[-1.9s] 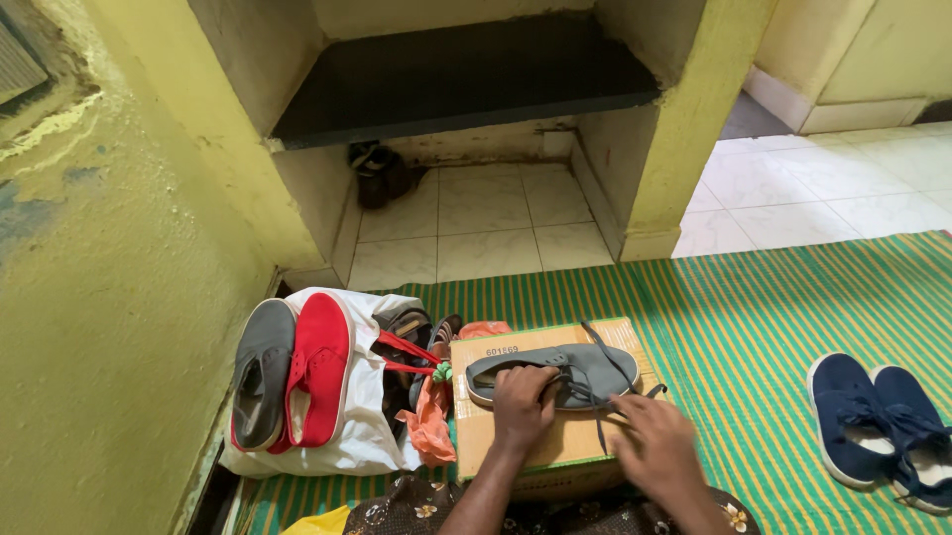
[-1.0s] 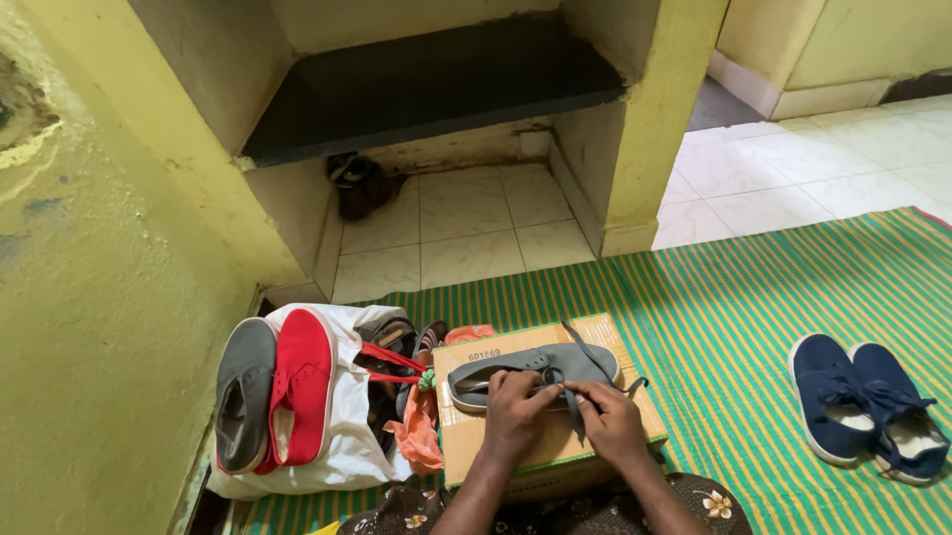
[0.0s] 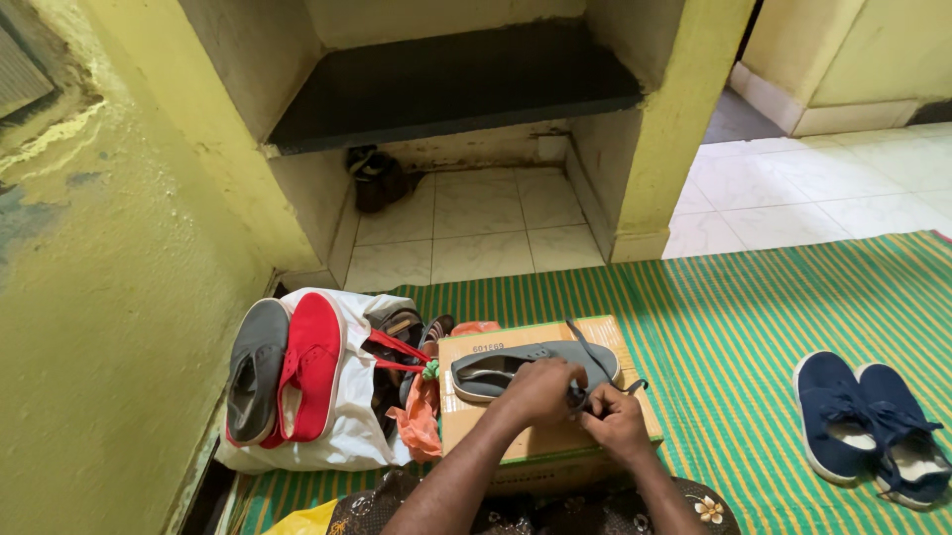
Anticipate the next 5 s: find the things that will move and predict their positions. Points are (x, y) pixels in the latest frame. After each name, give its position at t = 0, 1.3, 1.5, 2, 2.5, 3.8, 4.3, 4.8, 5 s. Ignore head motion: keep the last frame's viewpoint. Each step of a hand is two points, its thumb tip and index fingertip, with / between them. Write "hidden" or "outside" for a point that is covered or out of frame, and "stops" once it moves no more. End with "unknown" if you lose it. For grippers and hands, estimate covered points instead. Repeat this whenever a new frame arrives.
grey canvas shoe: (534, 367) (533, 377) (536, 370) (537, 370) (527, 374) (520, 383) (519, 368) (520, 374) (523, 375)
dark grey shoelace: (582, 397) (560, 409) (560, 408) (581, 423) (554, 394) (585, 376) (598, 370) stops
left hand: (567, 410)/(579, 381) (520, 402)/(509, 381) (520, 405)/(509, 378) (526, 401)/(511, 377) (533, 402)/(523, 392) (541, 392)/(543, 381) stops
right hand: (582, 413)/(598, 412) (561, 417)/(565, 411) (568, 426)/(570, 422) (631, 478)/(636, 479) (558, 400)/(562, 391) (558, 394)/(560, 389) (555, 400)/(561, 399) (550, 404)/(554, 401) (550, 409)/(556, 407)

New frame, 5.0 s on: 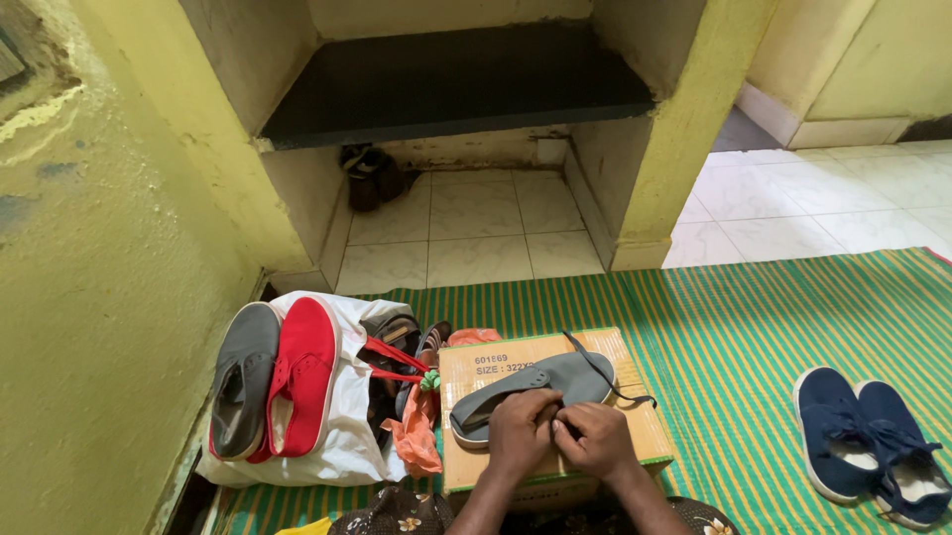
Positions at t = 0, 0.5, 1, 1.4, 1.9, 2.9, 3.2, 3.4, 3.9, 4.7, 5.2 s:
dark grey shoelace: (611, 388) (612, 389) (624, 400) (634, 406) (557, 510) (600, 505) (544, 461) (536, 493) (529, 442) (621, 511) (614, 519)
left hand: (552, 406)/(555, 393) (556, 424)/(566, 405) (559, 467)/(558, 452) (574, 504)/(581, 519) (502, 442)/(520, 429) (589, 522)/(598, 531) (530, 463)/(547, 446) (531, 452)/(535, 446) (542, 468)/(557, 450) (621, 520)/(625, 517) (604, 503)/(620, 531)
right hand: (556, 423)/(562, 420) (569, 417)/(570, 418) (569, 464)/(572, 470) (594, 495)/(599, 487) outside/(618, 525) (617, 484)/(619, 486) (555, 528)/(560, 530) outside outside outside (633, 523)/(613, 519)

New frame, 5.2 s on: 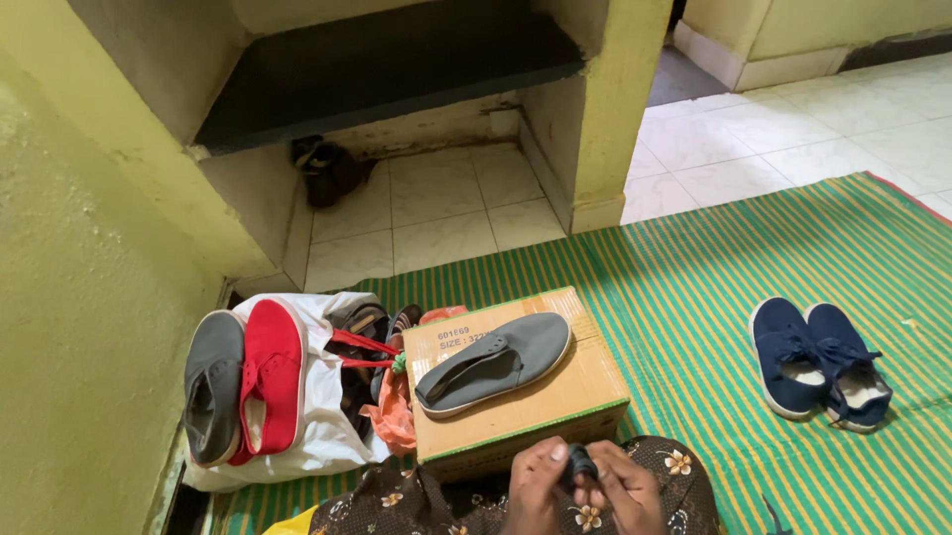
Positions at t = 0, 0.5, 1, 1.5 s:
dark grey shoelace: (580, 465) (630, 468) (752, 485) outside
left hand: (564, 451)/(582, 475) (622, 455)/(631, 486) (738, 481)/(735, 488) (720, 519)/(726, 525)
right hand: (602, 468)/(584, 467) (644, 486)/(632, 472) (768, 479)/(762, 473) outside

